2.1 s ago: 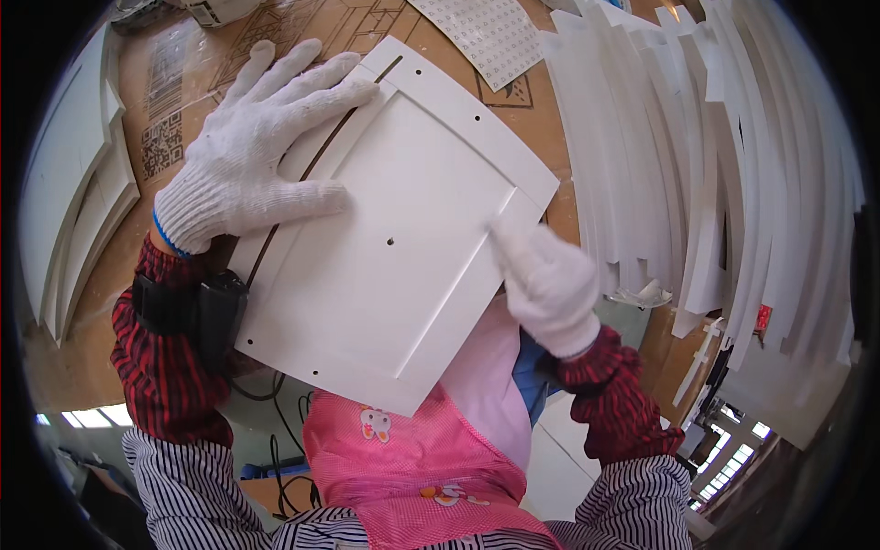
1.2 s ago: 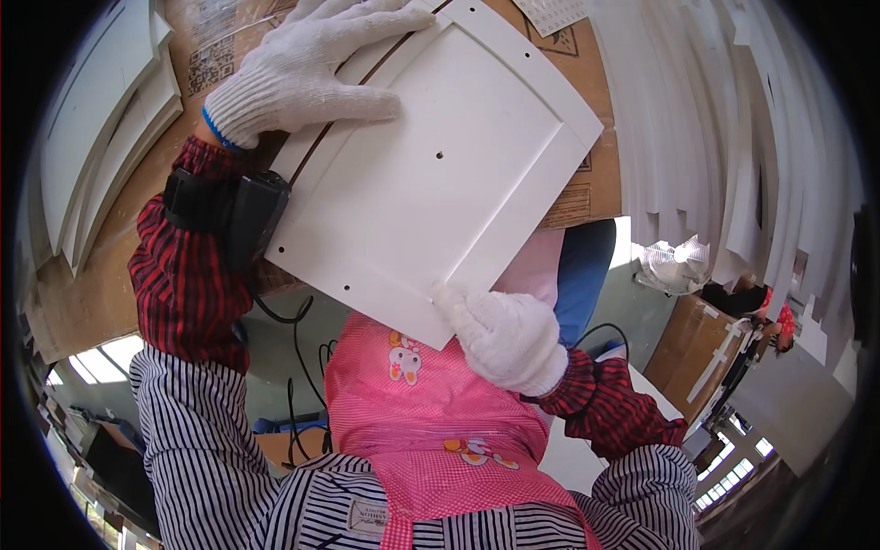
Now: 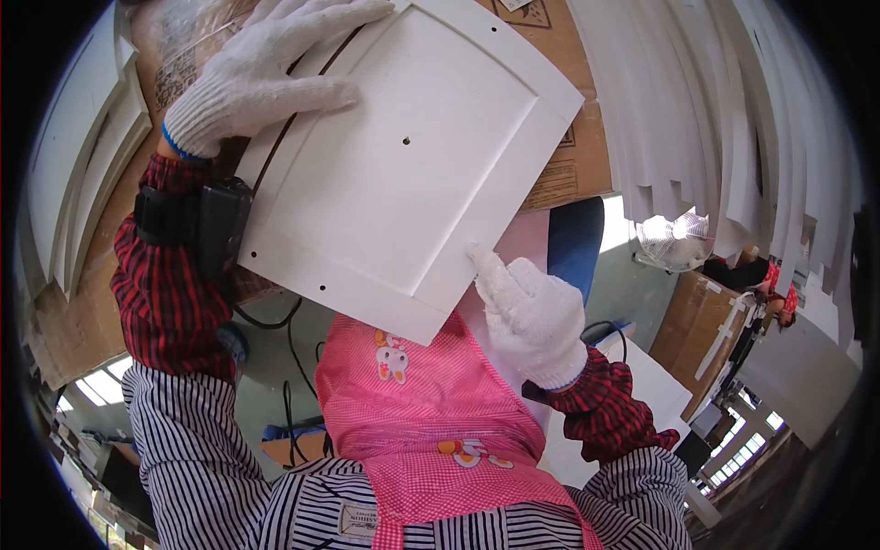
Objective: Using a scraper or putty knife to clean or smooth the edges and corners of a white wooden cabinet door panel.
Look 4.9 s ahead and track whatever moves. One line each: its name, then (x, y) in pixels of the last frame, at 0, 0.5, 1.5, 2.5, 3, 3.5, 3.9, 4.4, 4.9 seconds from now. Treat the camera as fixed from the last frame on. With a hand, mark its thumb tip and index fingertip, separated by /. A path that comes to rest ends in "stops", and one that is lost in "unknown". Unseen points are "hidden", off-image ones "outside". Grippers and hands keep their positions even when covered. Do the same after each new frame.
small flat scraper: (472, 253) (480, 247) (463, 279) (547, 103) (531, 142) (531, 142) (508, 153) (554, 115) (540, 108)
left hand: (380, 111)/(382, 4) (354, 98)/(358, 16) (363, 99)/(371, 19) (340, 98)/(377, 15) (340, 102)/(376, 17) unknown
right hand: (491, 284)/(474, 238) (493, 288)/(478, 240) (483, 309)/(465, 264) (550, 142)/(546, 93) (548, 174)/(534, 132) (551, 171)/(538, 129) (527, 195)/(506, 155) (556, 155)/(558, 112) (538, 173)/(525, 131)

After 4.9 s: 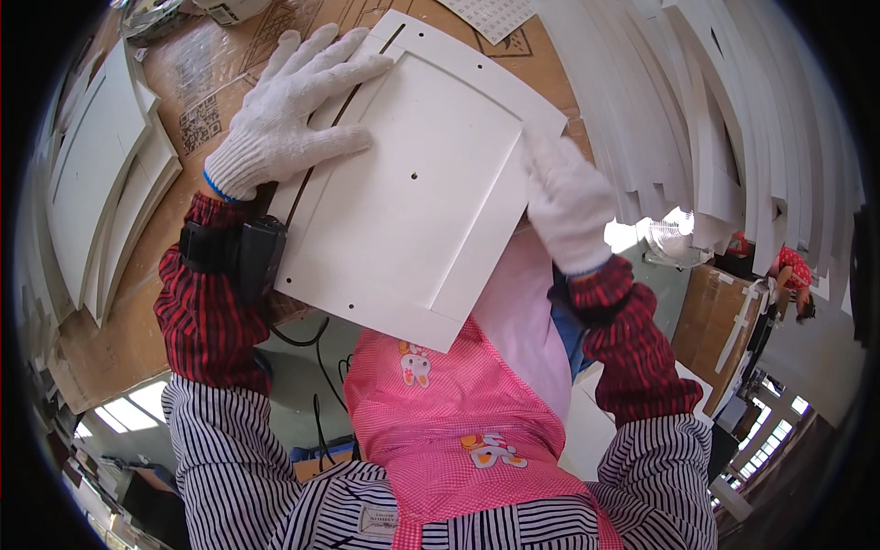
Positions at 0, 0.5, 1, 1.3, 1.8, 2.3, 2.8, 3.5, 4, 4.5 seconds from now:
white cabinet door panel: (414, 176) (381, 130) (431, 129) (424, 124) (421, 127) (411, 139) (410, 139) (414, 137) stops
small flat scraper: (527, 135) (456, 345) (577, 203) (552, 219) (538, 222) (532, 235) (545, 220) (551, 220) (541, 222) (502, 239)
left hand: (346, 138)/(375, 61) (303, 97)/(362, 33) (379, 145)/(407, 121) (394, 160)/(387, 146) (392, 167)/(360, 169) (398, 178)/(347, 191) (401, 175)/(350, 190) (408, 172)/(354, 188) stops
right hand: (529, 194)/(514, 157) (462, 346)/(446, 333) (571, 218)/(567, 198) (544, 237)/(558, 208) (514, 259)/(523, 218) (526, 262)/(533, 223) (537, 249)/(545, 210) (540, 244)/(548, 211) (535, 245)/(541, 211) (508, 265)/(513, 223)

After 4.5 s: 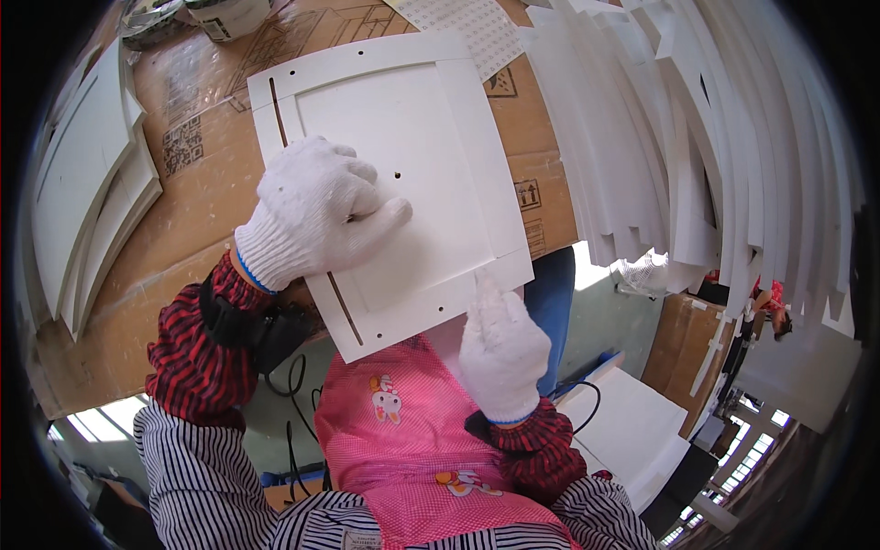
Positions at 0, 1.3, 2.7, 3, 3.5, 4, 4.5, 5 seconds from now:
white cabinet door panel: (397, 175) (400, 177) (398, 184) (391, 178) (402, 180) (399, 192) (404, 201) (387, 198)
small flat scraper: (478, 279) (489, 283) (384, 320) (413, 311) (464, 284) (374, 324) (355, 312) (372, 313)
left hand: (390, 208)/(340, 223) (396, 209)/(342, 223) (402, 161)/(357, 196) (393, 150)/(346, 196) (409, 151)/(362, 188) (409, 160)/(347, 190) (413, 163)/(355, 188) (399, 135)/(355, 187)
right hand: (483, 305)/(489, 264) (484, 308)/(490, 266) (409, 345)/(408, 303) (414, 339)/(413, 298) (457, 322)/(461, 279) (376, 363)/(365, 321) (358, 354)/(342, 312) (378, 348)/(363, 308)

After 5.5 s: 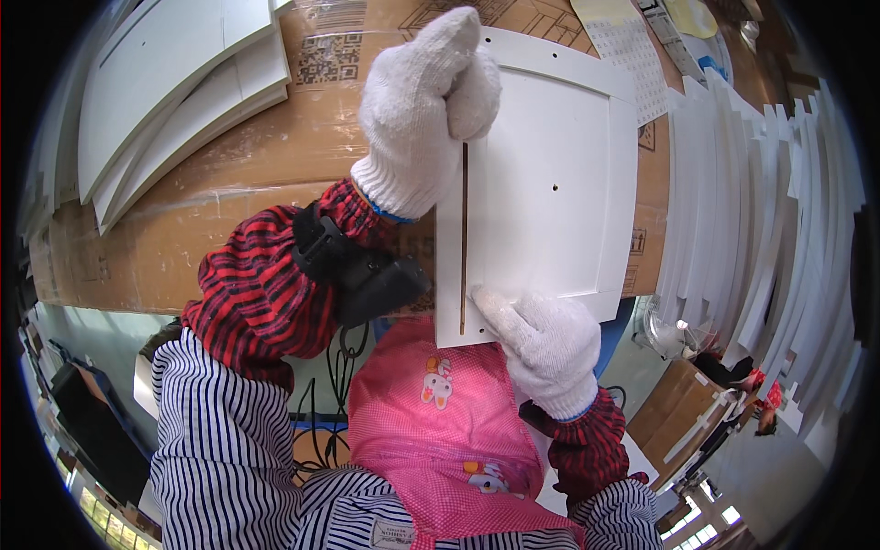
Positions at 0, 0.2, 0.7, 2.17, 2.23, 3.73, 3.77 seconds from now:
white cabinet door panel: (554, 187) (552, 186) (550, 190) (538, 197) (535, 201) (549, 203) (549, 202)
small flat scraper: (473, 291) (478, 253) (469, 249) (484, 79) (481, 87) (473, 328) (475, 329)
left hand: (443, 20)/(451, 107) (446, 12)/outside (446, 28)/(454, 11) (439, 37)/(458, 26) stops
right hand: (509, 322)/(486, 283) (518, 287)/(490, 257) (502, 267)/(475, 246) (511, 108)/(498, 82) (506, 119)/(492, 94) (510, 312)/(490, 300) (514, 305)/(495, 291)

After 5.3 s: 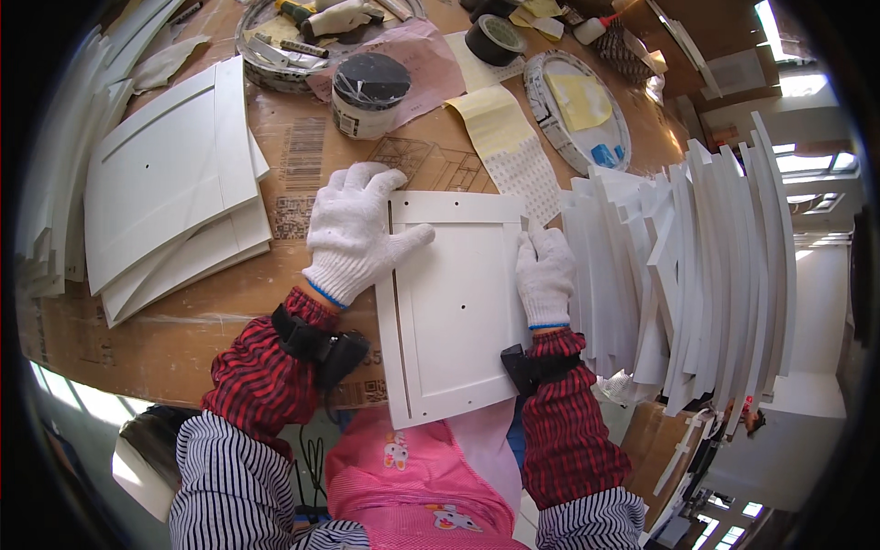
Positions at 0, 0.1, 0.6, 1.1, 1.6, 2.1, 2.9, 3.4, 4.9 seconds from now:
white cabinet door panel: (463, 307) (464, 307) (463, 305) (462, 308) (462, 304) (450, 296) (444, 285) (349, 350) (374, 332)
small flat scraper: (524, 225) (513, 233) (512, 264) (514, 232) (500, 296) (534, 389) (497, 412) (481, 429) (474, 413)
left hand: (416, 220)/(395, 179) (415, 227)/(396, 184) (413, 224)/(398, 185) (409, 221)/(396, 188) (409, 216)/(396, 184) (402, 213)/(390, 177) (420, 410)/(409, 388) (333, 439)/(325, 411) (380, 412)/(382, 398)
right hand: (521, 241)/(525, 230) (516, 247)/(520, 236) (520, 284)/(516, 258) (519, 252)/(515, 225) (512, 312)/(502, 293) (535, 397)/(527, 388) (504, 413)/(491, 430) (491, 427)/(477, 436) (486, 418)/(466, 412)

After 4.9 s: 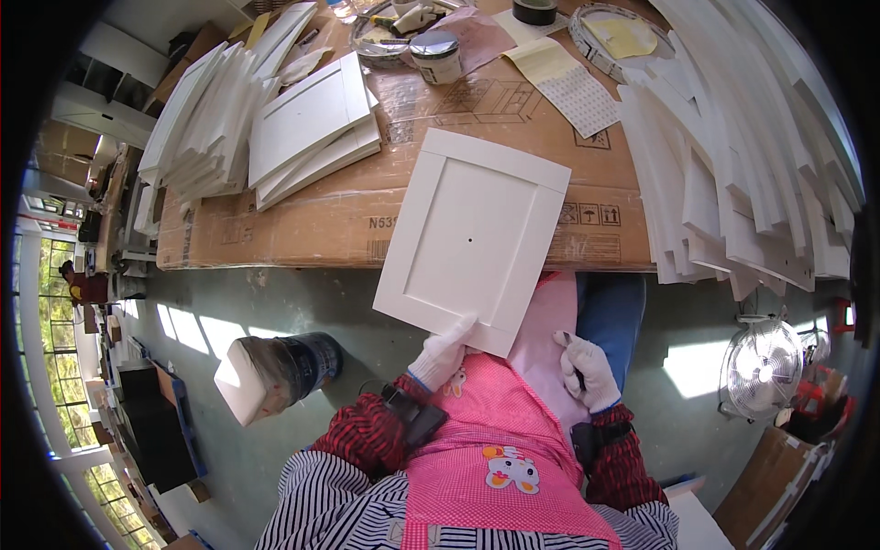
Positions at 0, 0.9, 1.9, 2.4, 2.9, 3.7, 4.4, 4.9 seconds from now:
white cabinet door panel: (469, 239) (463, 238) (468, 241) (464, 243) (455, 254) stops
small flat scraper: (561, 338) (561, 339) (516, 274) (511, 275) (508, 252) (522, 233) (524, 246) (538, 226)
left hand: (464, 313)/(474, 310) (444, 311)/(459, 306) (460, 316)/(481, 312) (457, 322)/(474, 315) (431, 326)/(449, 325) (436, 331)/(447, 322) (432, 327)/(446, 321) (430, 326)/(451, 325)
right hand: (572, 342)/(555, 339) (572, 342)/(556, 338) (522, 292)/(517, 273) (526, 289)/(523, 267) (521, 256)/(521, 238) (521, 256)/(519, 238) (529, 270)/(522, 248) (528, 268)/(523, 247)

